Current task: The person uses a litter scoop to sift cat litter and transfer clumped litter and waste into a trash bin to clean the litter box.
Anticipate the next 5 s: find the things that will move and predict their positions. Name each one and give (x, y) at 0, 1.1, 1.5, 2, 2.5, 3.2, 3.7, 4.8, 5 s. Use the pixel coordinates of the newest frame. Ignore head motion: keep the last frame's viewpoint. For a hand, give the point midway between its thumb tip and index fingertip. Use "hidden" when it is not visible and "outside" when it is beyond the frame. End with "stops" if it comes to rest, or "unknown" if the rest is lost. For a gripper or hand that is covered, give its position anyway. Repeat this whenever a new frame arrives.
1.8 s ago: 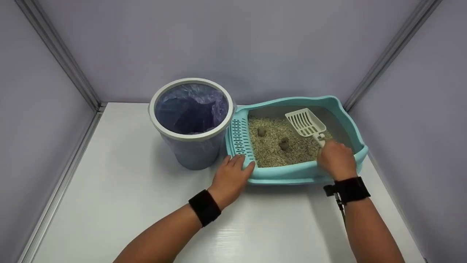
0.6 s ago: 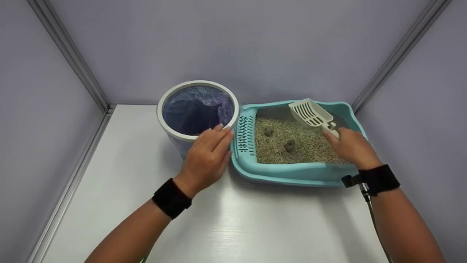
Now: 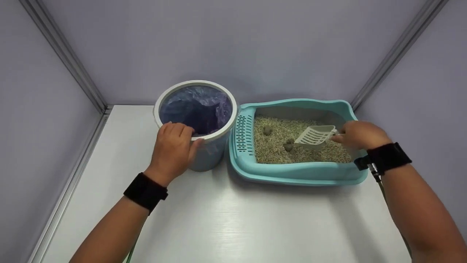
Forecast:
white slotted litter scoop: (317, 137) (299, 150) (288, 143) (285, 137) (297, 128) (299, 116) (297, 121) (293, 125) (293, 122)
gray litter clump: (287, 147) (287, 147) (282, 142) (275, 136) (287, 125) (292, 113) (290, 122) (286, 125) (286, 124)
right hand: (334, 142) (317, 145) (302, 143) (303, 135) (320, 134) (321, 132) (320, 136) stops

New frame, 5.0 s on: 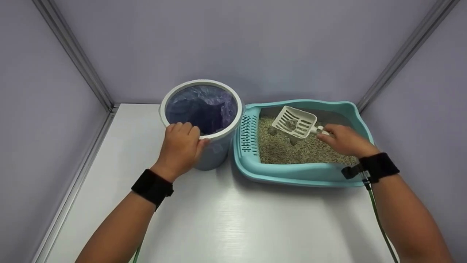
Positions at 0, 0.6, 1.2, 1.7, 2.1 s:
white slotted litter scoop: (298, 123) (300, 121) (294, 107) (272, 84) (246, 83)
gray litter clump: (290, 124) (293, 122) (287, 109) (266, 86) (242, 85)
right hand: (321, 137) (322, 136) (319, 122) (295, 101) (270, 95)

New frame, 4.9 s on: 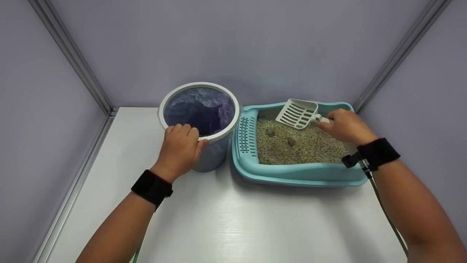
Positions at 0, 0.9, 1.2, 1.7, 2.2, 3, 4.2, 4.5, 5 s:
white slotted litter scoop: (300, 115) (302, 147) (298, 145) (291, 137) (288, 134) (294, 122) (298, 113) (298, 114) (296, 118)
gray litter clump: (290, 142) (290, 142) (290, 142) hidden hidden (289, 119) (293, 113) (293, 114) (293, 125)
right hand: (323, 127) (317, 140) (313, 139) (306, 134) (304, 135) (311, 132) (315, 135) stops

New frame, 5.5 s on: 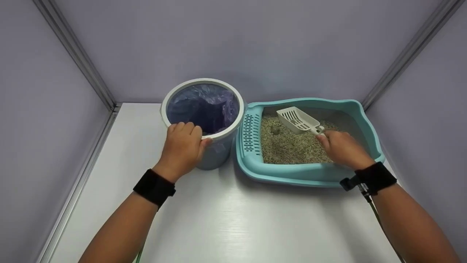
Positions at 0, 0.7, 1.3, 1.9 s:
white slotted litter scoop: (301, 121) (302, 119) (298, 115) (248, 84)
gray litter clump: (299, 120) (298, 114) (287, 116) (236, 89)
right hand: (318, 141) (319, 140) (319, 136) (273, 104)

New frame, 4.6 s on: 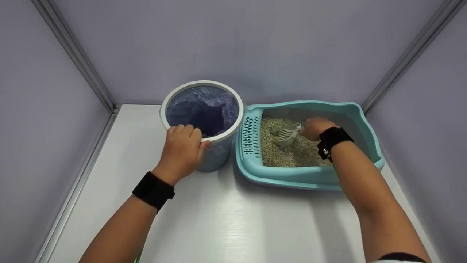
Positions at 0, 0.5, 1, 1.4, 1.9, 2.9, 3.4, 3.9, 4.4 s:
white slotted litter scoop: (288, 136) (279, 131) (292, 129) (304, 121) (308, 114) (302, 123) (303, 124) (300, 119) (242, 89)
gray litter clump: (275, 131) (275, 129) (287, 124) (296, 119) (309, 117) (302, 127) (302, 127) (300, 122) (244, 94)
right hand: (304, 136) (295, 132) (311, 133) (326, 138) (328, 138) (320, 143) (321, 144) (321, 140) (269, 110)

